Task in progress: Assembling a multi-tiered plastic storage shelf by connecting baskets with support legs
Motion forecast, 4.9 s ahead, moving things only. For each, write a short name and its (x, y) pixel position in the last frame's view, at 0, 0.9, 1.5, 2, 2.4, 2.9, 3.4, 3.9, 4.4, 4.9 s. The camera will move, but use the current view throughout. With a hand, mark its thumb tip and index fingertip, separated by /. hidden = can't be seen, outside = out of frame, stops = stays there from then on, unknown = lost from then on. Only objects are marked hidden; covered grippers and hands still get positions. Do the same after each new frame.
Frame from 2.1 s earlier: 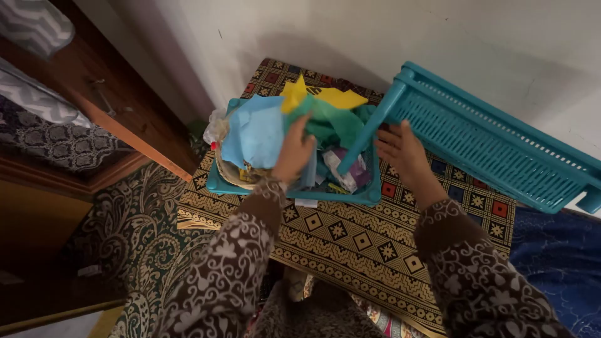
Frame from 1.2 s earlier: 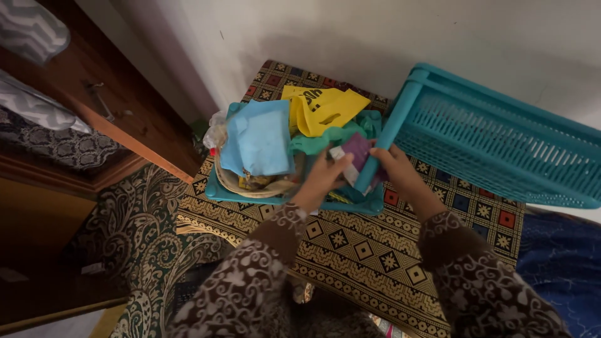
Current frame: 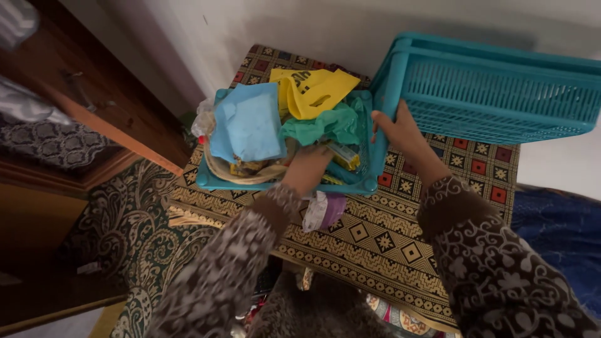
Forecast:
empty teal plastic basket: (488, 92) (503, 90) (505, 83) (507, 82) (507, 87) (503, 85) (510, 87) (502, 92) (498, 107) (502, 99)
long teal support leg: (383, 127) (390, 119) (396, 107) (397, 109) (391, 121) (391, 121) (391, 111) (383, 123) (386, 137) (390, 125)
long teal support leg: (340, 173) (346, 171) (355, 159) (387, 198) (450, 230) (387, 236) (390, 216) stops
short teal support leg: hidden hidden hidden hidden (478, 208) (409, 190) (428, 185) stops
left hand: (323, 162)/(328, 155) (335, 164)/(328, 164) (346, 168)/(357, 151) (429, 232)/(441, 208) (470, 218)/(464, 207) (413, 186)/(400, 177) (390, 120)/(395, 120) (397, 118)/(394, 118) (414, 68)/(413, 48) (417, 63)/(414, 43)
right hand: (374, 111)/(383, 98) (380, 106)/(388, 93) (386, 88)/(391, 92) (388, 93)/(394, 95) (387, 104)/(395, 125) (390, 101)/(395, 117) (393, 94)/(396, 105) (393, 197)/(389, 197) (387, 133)/(373, 141) (380, 143)/(382, 149)

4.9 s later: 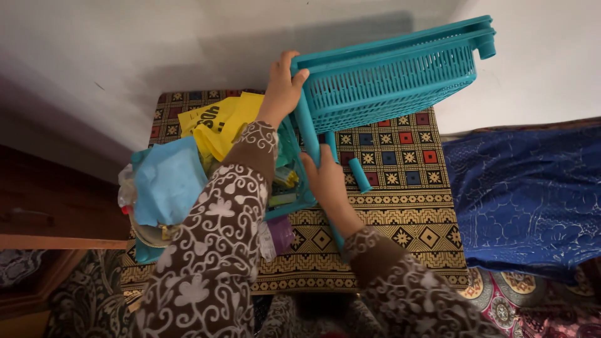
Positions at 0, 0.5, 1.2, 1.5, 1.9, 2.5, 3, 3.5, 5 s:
empty teal plastic basket: (390, 77) (386, 82) (386, 83) (387, 86) (386, 85) (387, 85) (390, 85) (390, 85) (370, 123)
long teal support leg: (309, 133) (343, 181) hidden hidden hidden hidden hidden (332, 228) (332, 228)
short teal support leg: (332, 146) (332, 146) hidden hidden hidden hidden hidden (327, 151) (481, 164)
short teal support leg: (360, 175) (360, 175) (324, 143) (302, 132) (300, 130) (298, 128) (298, 126) (299, 140) hidden
left hand: (306, 70)/(296, 51) (303, 69)/(294, 51) (303, 76)/(295, 63) (305, 82)/(295, 70) (304, 82)/(295, 71) (305, 83)/(297, 70) (306, 86)/(297, 71) (318, 85)/(319, 56) (369, 123)/(341, 103)
right hand: (301, 157)/(309, 160) (343, 202)/(352, 200) (325, 161)/(329, 152) (301, 148)/(309, 137) (303, 145)/(312, 134) (306, 134)/(300, 148) (316, 131)/(295, 125) (323, 165)/(344, 147) (491, 167)/(483, 159)

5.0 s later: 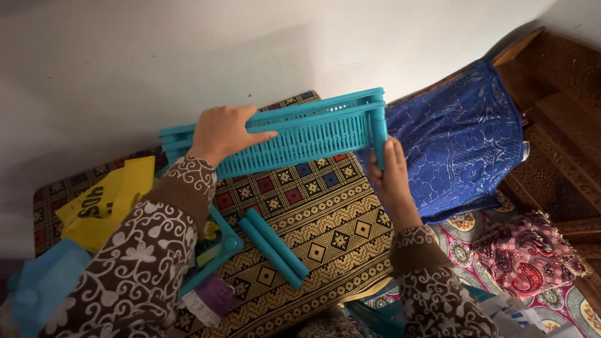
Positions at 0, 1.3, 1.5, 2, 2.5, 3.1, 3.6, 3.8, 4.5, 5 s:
empty teal plastic basket: (277, 136) (271, 126) (281, 128) (304, 115) (297, 104) (298, 105) (296, 103) (295, 104) (295, 104) (305, 109)
long teal support leg: (278, 242) (278, 242) (278, 242) (280, 237) (247, 213) (273, 216) (267, 242) stops
short teal support leg: (379, 143) (339, 193) (300, 221) (305, 211) stops
short teal support leg: hidden hidden hidden (215, 172) (230, 168) (231, 167) (225, 164) (225, 165) (227, 170) (230, 173)
left hand: (275, 137)/(245, 126) (268, 127)/(238, 117) (254, 136)/(232, 109) (238, 130)/(214, 108) (246, 126)/(218, 115) (241, 119)/(220, 119) (238, 118)/(220, 111) (240, 118)/(219, 121) (241, 119)/(220, 125) (242, 122)/(224, 114)
right hand: (387, 143)/(380, 138) (336, 198)/(337, 181) (302, 234)/(302, 209) (271, 234)/(282, 216) (255, 223)/(263, 203) (267, 211)/(278, 210) (224, 171)/(225, 180) (221, 177)/(229, 171) (237, 168)/(223, 183) (243, 175)/(240, 175)

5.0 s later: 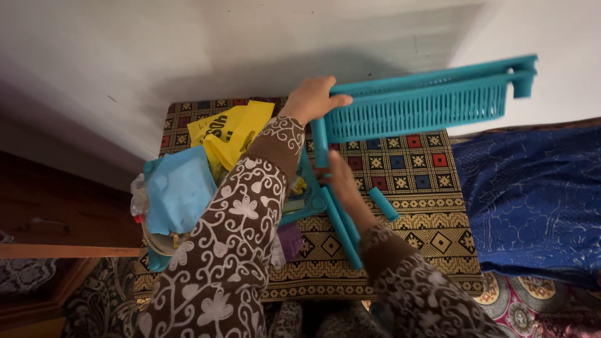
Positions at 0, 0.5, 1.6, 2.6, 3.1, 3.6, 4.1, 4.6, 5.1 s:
empty teal plastic basket: (421, 101) (399, 95) (385, 121) (442, 112) (450, 99) (471, 113) (372, 118) (361, 83) (362, 163)
short teal support leg: (383, 204) (414, 187) (499, 146) (572, 135) (438, 69) (357, 30) (243, 130) (215, 85) (254, 148)
short teal support leg: (320, 146) hidden hidden (297, 165) (325, 206) (348, 240) (361, 226) (341, 164) hidden
left hand: (351, 99)/(332, 87) (372, 105)/(355, 68) (365, 119)/(338, 102) (382, 138)/(358, 110) (342, 147)/(341, 133) (344, 155)/(348, 144) (313, 164)/(312, 143) (278, 165)/(291, 151) (264, 170)/(284, 142)
right hand: (332, 151)/(325, 150) (404, 194)/(412, 185) (504, 146)/(487, 133) (498, 176)/(497, 156) (592, 90)/(539, 61) outside (472, 56)/(463, 85) (492, 76)/(477, 62) (372, 221)/(399, 195)

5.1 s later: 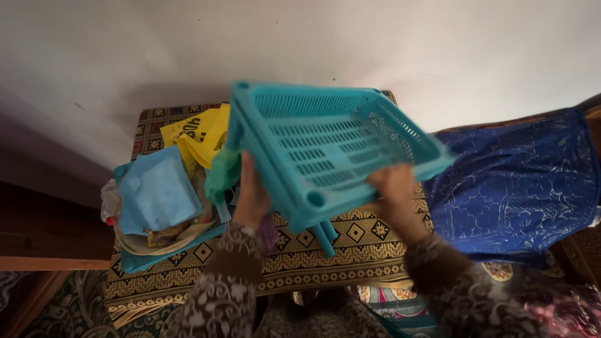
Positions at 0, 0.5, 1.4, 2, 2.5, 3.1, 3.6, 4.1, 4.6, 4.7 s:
empty teal plastic basket: (333, 150) (325, 159) (331, 163) (351, 125) (370, 119) (349, 157) (380, 130) (368, 135) (356, 131) (356, 131)
crumpled green bag: (222, 175) (222, 175) (222, 175) (222, 175) (222, 175) (222, 175) (222, 175) (227, 154) (153, 146) (146, 149)
yellow printed bag: (199, 134) (199, 134) (199, 134) (199, 134) (199, 134) (199, 134) (199, 134) (206, 133) (144, 100) (140, 102)
short teal support leg: (233, 131) (242, 113) (233, 96) (227, 84) hidden hidden hidden hidden hidden hidden
left hand: (243, 157)/(262, 135) (242, 142)/(248, 131) (259, 163)/(242, 123) (246, 161)/(231, 135) (256, 155)/(250, 138) (270, 136)/(259, 120) (252, 174)/(243, 157) (206, 164)/(199, 141) (176, 168)/(161, 161) (172, 168)/(155, 160)
right hand: (346, 204)/(368, 178) (326, 229)/(323, 216) (412, 183)/(417, 179) (469, 146)/(482, 147) (520, 121)/(539, 115) (445, 154)/(447, 150) (455, 150)/(458, 147) (427, 170)/(438, 163) (403, 148)/(421, 131) (367, 159)/(372, 144)

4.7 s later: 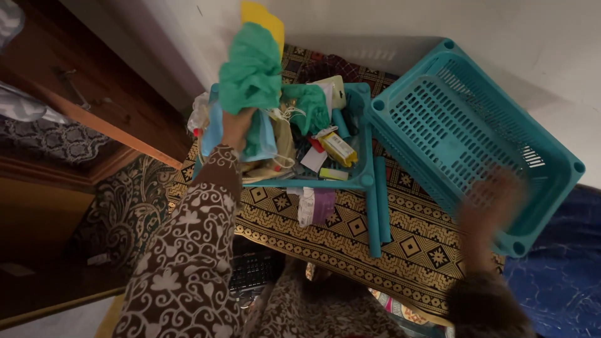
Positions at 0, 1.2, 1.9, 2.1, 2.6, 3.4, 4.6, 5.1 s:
crumpled green bag: (251, 73) (235, 78) (266, 175) stops
yellow printed bag: (263, 21) (263, 30) (321, 90) stops
round wicker basket with blue bag: (254, 146) (254, 146) (254, 146) (236, 143) (212, 112) (300, 81) (278, 127) (278, 127)
short teal support leg: (340, 123) (346, 121) (315, 127) (307, 129) (316, 106) (362, 102) (340, 176) (415, 240)
long teal support leg: hidden hidden hidden hidden hidden (208, 130) (217, 168) (402, 193)
left hand: (259, 101)/(247, 86) (254, 112)/(245, 97) (214, 151)/(193, 138) (214, 149)/(214, 158) (185, 126)/(189, 125) (227, 157)/(225, 155) (136, 147)/(150, 136) (294, 165)/(294, 145)
right hand: (467, 184)/(484, 171) (343, 129)/(358, 112) (308, 137)/(319, 118) (300, 131)/(312, 115) (303, 106)/(317, 99) (354, 107)/(353, 107) (323, 168)/(329, 155) (398, 233)/(413, 224)

